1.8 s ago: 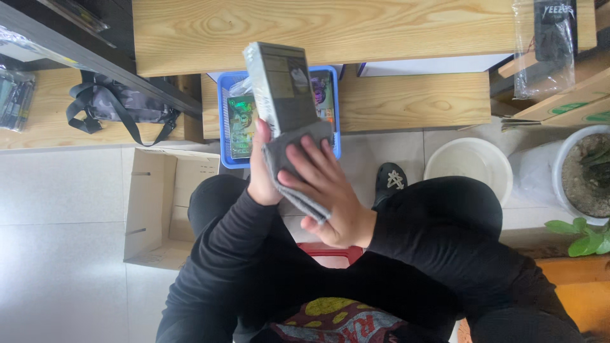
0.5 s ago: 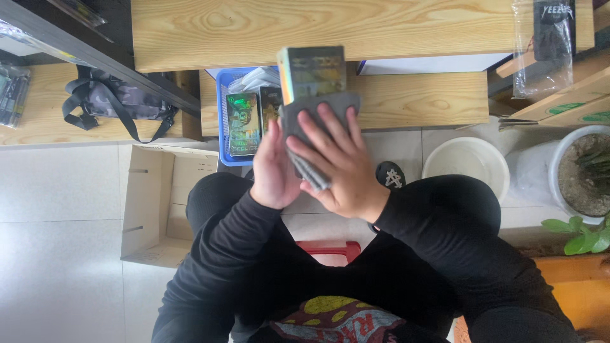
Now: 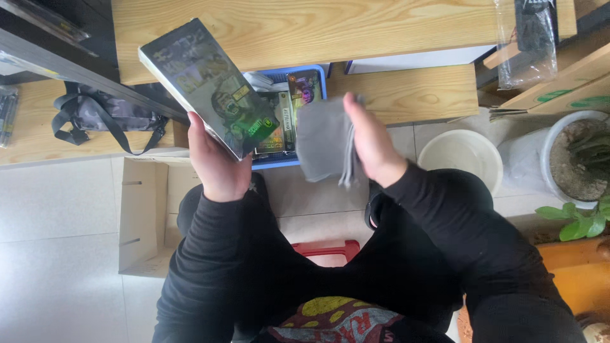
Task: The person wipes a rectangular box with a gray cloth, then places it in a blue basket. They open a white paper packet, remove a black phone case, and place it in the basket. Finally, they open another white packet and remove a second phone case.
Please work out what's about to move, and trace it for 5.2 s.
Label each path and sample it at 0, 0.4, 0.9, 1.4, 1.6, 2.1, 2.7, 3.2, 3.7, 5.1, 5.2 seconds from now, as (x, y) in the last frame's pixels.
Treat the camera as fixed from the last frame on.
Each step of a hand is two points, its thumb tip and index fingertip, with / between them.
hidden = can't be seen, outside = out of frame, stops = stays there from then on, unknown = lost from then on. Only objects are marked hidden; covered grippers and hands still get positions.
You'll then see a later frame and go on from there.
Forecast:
holographic rectangular box: (210, 89) (242, 97) (257, 103) (261, 105) (267, 109) (312, 129) (297, 135) (303, 104) (310, 106) (276, 94) (275, 95)
gray cloth: (324, 140) (418, 43) (429, 33) (423, 34) (420, 37) (421, 28) stops
left hand: (190, 115)/(208, 85) (250, 125)/(245, 94) (262, 132)/(255, 100) (269, 133)/(258, 102) (273, 135)/(266, 101) (307, 164)/(303, 120) (317, 146)/(284, 97) (309, 142)/(318, 71) (325, 140)/(329, 88) (328, 118)/(282, 97) (317, 106)/(294, 85)
right hand: (349, 96)/(336, 101) (443, 18)/(434, 15) (439, 27)/(442, 22) (443, 38)/(446, 36) (449, 49)/(449, 43) (348, 105)/(334, 70) (326, 132)/(325, 111) (345, 108)/(346, 76) (363, 91)/(350, 74) (314, 146)/(311, 126) (320, 137)/(317, 113)

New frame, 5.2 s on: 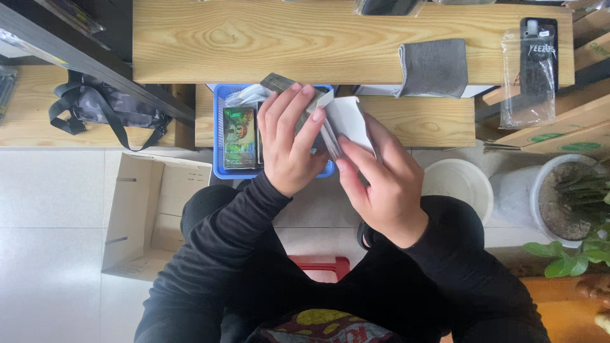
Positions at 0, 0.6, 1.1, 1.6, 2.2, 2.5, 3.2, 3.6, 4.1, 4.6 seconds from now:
holographic rectangular box: (310, 119) (286, 120) (294, 128) (288, 116) (298, 108) (281, 66) (263, 38) (260, 48) stops
stack of white paper packets: hidden hidden hidden (356, 100) (437, 79) (415, 88) (356, 103) (361, 104) (330, 58) (332, 47)
left hand: (338, 129)/(323, 110) (311, 122)/(347, 96) (304, 156)/(342, 116) (299, 146)/(324, 96) (300, 114)/(293, 89) (308, 90)/(265, 51) (294, 37)/(242, 9) (355, 112)/(350, 97) (327, 67)/(325, 48) (329, 56)/(325, 33)
right hand: (342, 161)/(341, 138) (342, 139)/(329, 132) (336, 143)/(336, 141) (389, 103)/(380, 109) (480, 80)/(487, 71) (458, 80)/(464, 71) (390, 87)/(396, 86) (385, 85)/(391, 77) (347, 66)/(345, 60) (347, 65)/(343, 62)

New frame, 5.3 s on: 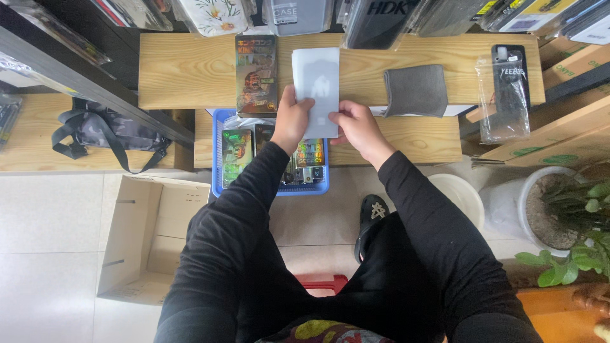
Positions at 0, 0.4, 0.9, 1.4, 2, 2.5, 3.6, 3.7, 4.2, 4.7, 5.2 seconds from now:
stack of white paper packets: (316, 92) (310, 99) (322, 90) (322, 79) stops
white paper packet: hidden hidden hidden hidden (345, 89) (343, 159) (314, 164) (315, 163) (314, 171) (360, 219) (362, 221)
black screen protector with gorilla print: hidden hidden hidden hidden hidden hidden hidden hidden (310, 113) (367, 162) (420, 128)
left hand: (310, 100)/(306, 89) (323, 99)/(332, 94) (314, 99)/(309, 89) (319, 125)/(306, 90) (317, 131)/(302, 100) (198, 175)/(203, 174) (294, 136)/(343, 150) (294, 137)/(343, 152) (313, 163)/(323, 160) (375, 215)/(387, 204) (357, 219)/(381, 211)
right hand: (329, 115)/(326, 115) (317, 123)/(314, 123) (331, 110)/(334, 109) (326, 104)/(337, 97) (357, 109)/(358, 109) (370, 186)/(369, 188) (303, 198)/(304, 207) (304, 193)/(307, 200) (332, 187)/(321, 190) (402, 166)/(342, 140) (484, 86)/(438, 73)

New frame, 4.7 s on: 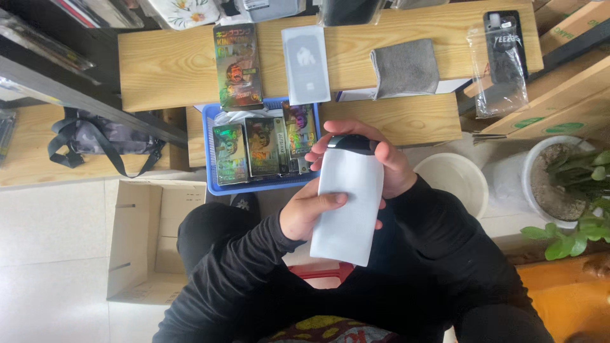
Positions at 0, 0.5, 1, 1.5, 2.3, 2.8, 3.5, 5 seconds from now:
white paper packet: (347, 207) (354, 208) (320, 191) (302, 167) (298, 165) (264, 152) (305, 168) (308, 179)
black screen protector with gorilla print: (352, 148) (407, 106) (331, 175) (307, 168) (304, 169) (274, 155) (306, 176) (310, 190)
left hand: (362, 202)/(375, 190) (347, 207)/(373, 197) (309, 151)/(363, 161) (279, 141)/(332, 140) (268, 142)/(306, 138) (235, 129)/(292, 121) (279, 145)/(317, 144) (293, 154)/(329, 154)
right hand: (386, 148)/(324, 126) (471, 55)/(422, 45) (379, 98)/(337, 96) (347, 145)/(334, 91) (314, 190)/(291, 137) (290, 246)/(258, 206) (313, 181)/(297, 127) (321, 197)/(289, 156)

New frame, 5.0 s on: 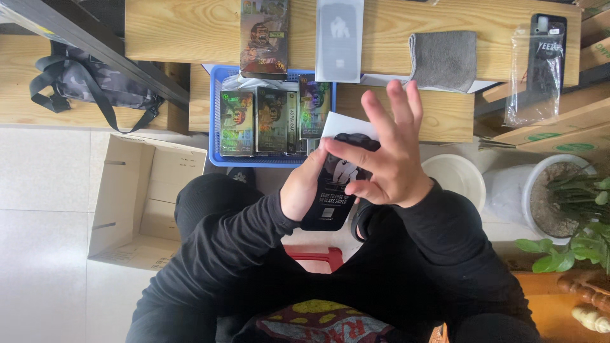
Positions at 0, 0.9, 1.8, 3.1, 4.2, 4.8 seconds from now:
white paper packet: (335, 170) (319, 150) (338, 164) (290, 127) (265, 116) (258, 114)
black screen protector with gorilla print: (336, 182) (318, 158) (339, 175) (304, 134) (281, 121) (273, 118)
left hand: (326, 141)/(361, 146) (290, 113)/(334, 111) (328, 133)/(355, 121) (273, 101)/(315, 95) (235, 92)/(293, 80) (221, 92)/(237, 54)
right hand: (354, 194)/(326, 143) (317, 220)/(287, 181) (347, 186)/(334, 128) (344, 183)/(329, 123) (325, 222)/(300, 179) (340, 205)/(315, 164)

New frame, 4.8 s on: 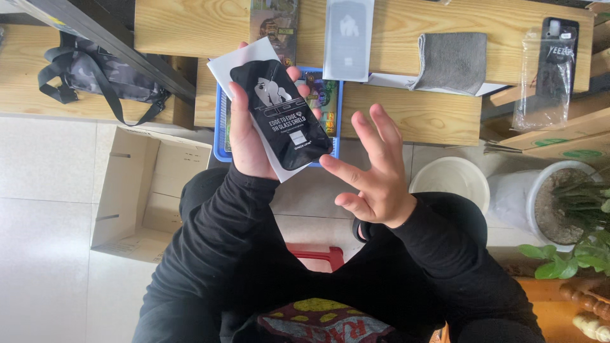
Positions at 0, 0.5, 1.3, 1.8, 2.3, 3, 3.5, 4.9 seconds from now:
white paper packet: (266, 110) (264, 110) (292, 125) (336, 147) (344, 134) (310, 118) (313, 119) (322, 118)
black screen protector with gorilla print: (281, 114) (279, 114) (309, 128) (355, 166) (356, 156) (392, 142) (392, 147) (393, 138)
left hand: (230, 86)/(247, 49) (226, 86)/(245, 51) (290, 100)/(291, 60) (367, 180)/(354, 103) (374, 177)/(349, 89) (315, 116)/(322, 91) (319, 117)/(322, 97) (328, 122)/(327, 93)
right hand: (345, 203)/(322, 161) (350, 201)/(330, 152) (343, 227)/(308, 188) (392, 168)/(360, 128) (365, 144)/(368, 90) (425, 107)/(385, 114) (439, 124)/(368, 114) (432, 107)/(387, 114)

